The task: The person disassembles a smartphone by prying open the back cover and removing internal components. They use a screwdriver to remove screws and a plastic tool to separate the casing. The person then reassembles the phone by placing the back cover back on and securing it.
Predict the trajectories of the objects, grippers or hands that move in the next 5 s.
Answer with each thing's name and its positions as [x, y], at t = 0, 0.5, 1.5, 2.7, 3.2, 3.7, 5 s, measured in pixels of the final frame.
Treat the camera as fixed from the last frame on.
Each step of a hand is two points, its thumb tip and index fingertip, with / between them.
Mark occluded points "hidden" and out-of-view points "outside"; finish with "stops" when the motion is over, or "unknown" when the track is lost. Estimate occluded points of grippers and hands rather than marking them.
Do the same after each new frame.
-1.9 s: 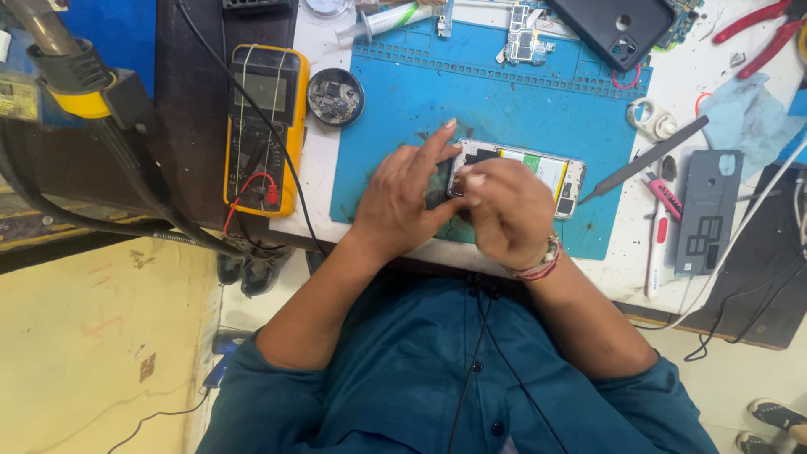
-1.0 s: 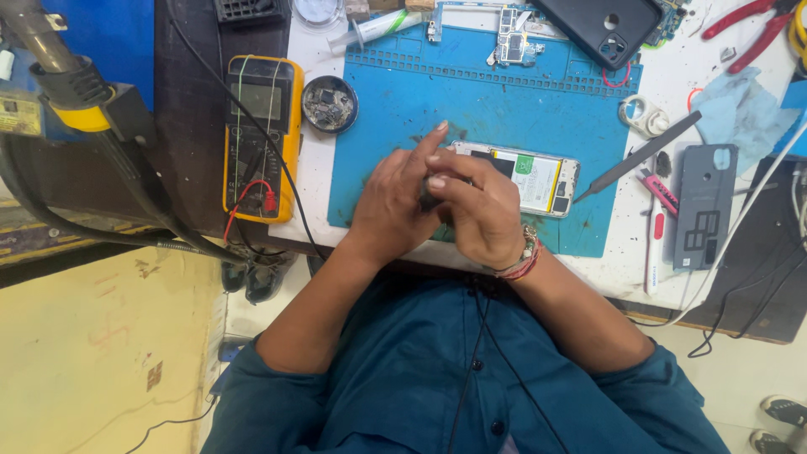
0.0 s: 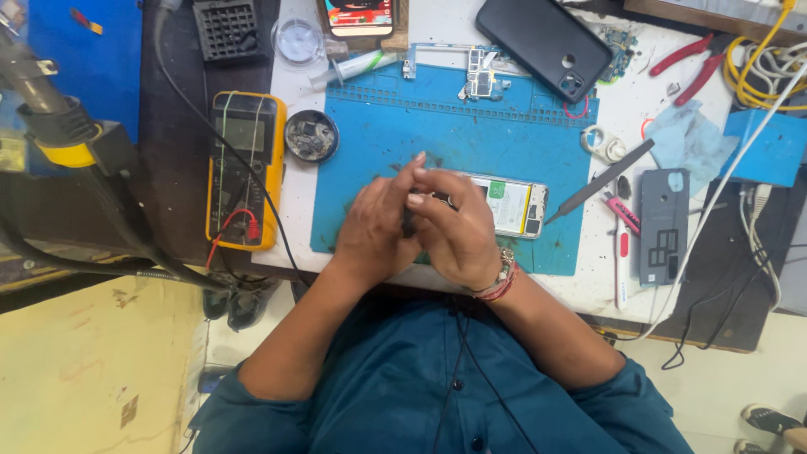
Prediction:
red precision screwdriver: [441, 199] [452, 199] [502, 162] hidden hidden hidden [457, 144]
opened smartphone with exposed battery: [484, 204] [486, 199] [483, 193] [481, 178] stops
left hand: [423, 224]/[420, 152] [431, 219]/[418, 151] [448, 231]/[441, 139] [425, 205]/[418, 119] [429, 206]/[414, 116] [426, 212]/[408, 118] [443, 212]/[427, 145]
right hand: [426, 215]/[416, 198] [427, 209]/[422, 195] [516, 166]/[543, 141] [419, 180]/[412, 165] [413, 177]/[400, 158] [425, 171]/[403, 151] [466, 145]/[489, 101]

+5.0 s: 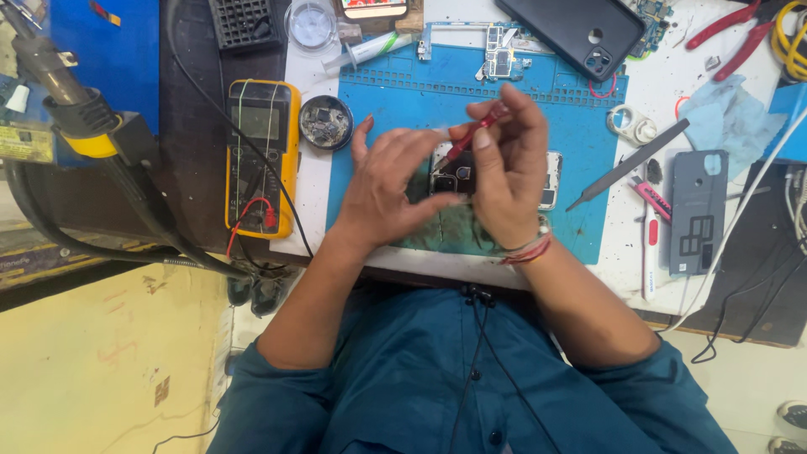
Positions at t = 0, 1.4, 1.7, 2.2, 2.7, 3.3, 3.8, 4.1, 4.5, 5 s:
red precision screwdriver: [470, 135] [482, 176] [476, 179] hidden hidden hidden hidden hidden hidden [493, 160]
left hand: [457, 204]/[441, 137] [426, 193]/[443, 145] [426, 193]/[442, 145] [426, 191]/[440, 147] [424, 190]/[440, 146] [430, 189]/[437, 148] [422, 186]/[437, 147] [424, 186]/[437, 146] [425, 187]/[439, 145] [453, 192]/[448, 178]
right hand: [480, 135]/[504, 90] [485, 183]/[505, 154] [483, 185]/[495, 165] [451, 211]/[458, 204] [452, 197]/[444, 182] [440, 198]/[427, 183] [455, 189]/[440, 173] [456, 187]/[450, 171] [454, 188]/[460, 162] [511, 162]/[536, 134]

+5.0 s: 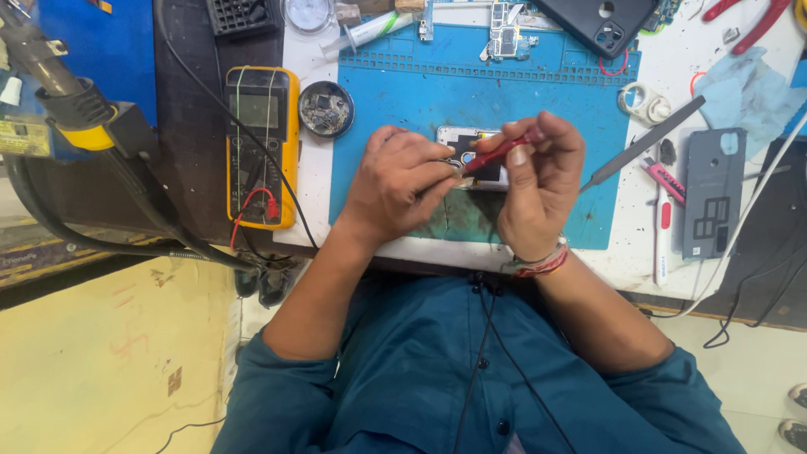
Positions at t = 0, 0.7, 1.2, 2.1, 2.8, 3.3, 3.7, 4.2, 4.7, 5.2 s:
red precision screwdriver: [501, 150] [640, 123] [614, 133] [589, 131] [596, 132] [602, 133] [613, 129] [634, 126] [624, 128] [611, 133]
left hand: [458, 183]/[453, 169] [466, 197]/[452, 111] [465, 197]/[453, 114] [466, 197]/[451, 114] [469, 195]/[456, 115] [475, 200]/[462, 119] [535, 200]/[532, 180] [537, 200]/[535, 172] [535, 194]/[535, 182] [536, 191]/[532, 180]
right hand: [520, 152]/[547, 123] [663, 123]/[706, 102] [616, 133]/[644, 118] [601, 121]/[612, 102] [607, 125]/[616, 104] [616, 130]/[624, 106] [611, 132]/[631, 101] [648, 121]/[699, 88] [643, 127]/[681, 101] [598, 131]/[624, 127]

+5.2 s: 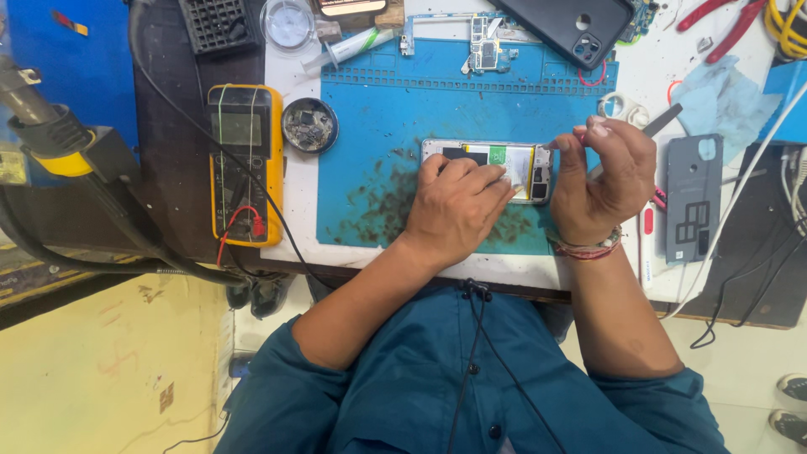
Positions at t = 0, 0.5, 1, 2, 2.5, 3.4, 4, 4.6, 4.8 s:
red precision screwdriver: [577, 136] [576, 135] [580, 139] [565, 119] [570, 116] [571, 121] [596, 151] [567, 162] [553, 155]
left hand: [511, 195]/[507, 184] [510, 195]/[506, 185] [510, 195]/[505, 185] [523, 216]/[521, 186] [523, 219]/[521, 191] [521, 218]/[520, 188] [514, 205]/[511, 195] stops
right hand: [565, 135]/[588, 130] [583, 137]/[606, 116] [570, 134]/[593, 125] [564, 123]/[569, 100] [566, 117]/[573, 94] [588, 116]/[633, 83] [614, 151]/[653, 127] [549, 162]/[564, 153] [560, 150]/[563, 137]

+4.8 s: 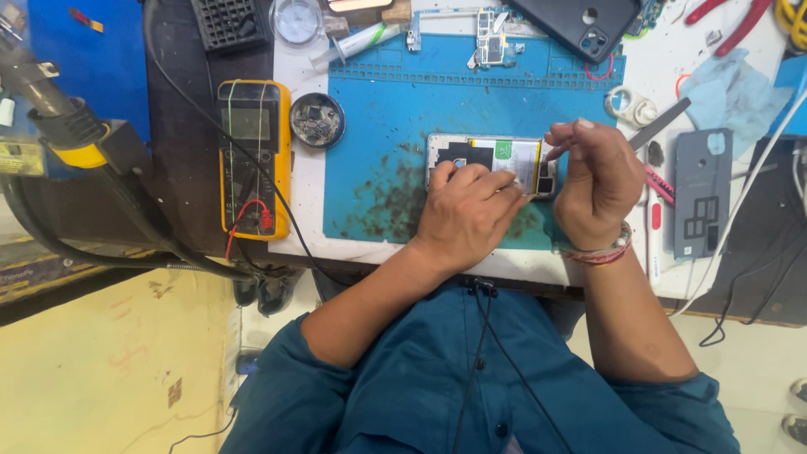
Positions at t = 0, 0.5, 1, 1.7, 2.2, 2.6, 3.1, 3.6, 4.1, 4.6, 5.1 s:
red precision screwdriver: [562, 149] [564, 143] [567, 142] [567, 146] [562, 151] [565, 149] [616, 153] [600, 152] [598, 156] [582, 147] [581, 147]
left hand: [520, 203]/[519, 191] [419, 156]/[413, 122] [529, 216]/[527, 186] [527, 216]/[528, 186] [528, 215]/[527, 187] [526, 214]/[525, 188] [521, 199]/[517, 189] [521, 201]/[519, 193] [521, 202]/[516, 193] [411, 164]/[412, 138] [526, 215]/[526, 187]
right hand: [570, 144]/[573, 131] [572, 133]/[574, 116] [581, 139]/[584, 117] [581, 148]/[586, 120] [578, 148]/[585, 121] [578, 144]/[587, 117] [631, 155]/[677, 132] [598, 155]/[634, 133] [576, 153]/[609, 143] [589, 142]/[595, 125] [590, 142]/[594, 123]

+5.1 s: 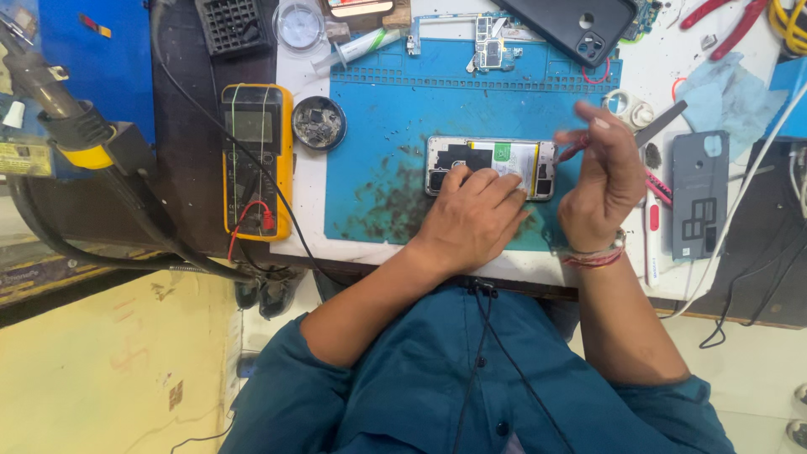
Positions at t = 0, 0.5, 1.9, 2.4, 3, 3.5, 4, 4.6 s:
red precision screwdriver: [579, 148] [585, 145] [587, 142] [615, 170] [597, 177] [588, 163] stops
left hand: [525, 215]/[524, 187] [523, 213]/[524, 187] [522, 212]/[522, 190] [516, 204]/[515, 195] [516, 204]/[510, 198] [420, 164]/[417, 144] [528, 217]/[528, 189] [528, 216]/[531, 189]
right hand: [588, 142]/[591, 124] [599, 145]/[606, 120] [604, 145]/[623, 109] [633, 177]/[676, 156] [582, 172]/[611, 167] [598, 165]/[610, 144] [596, 165]/[603, 143] [602, 161]/[607, 137]

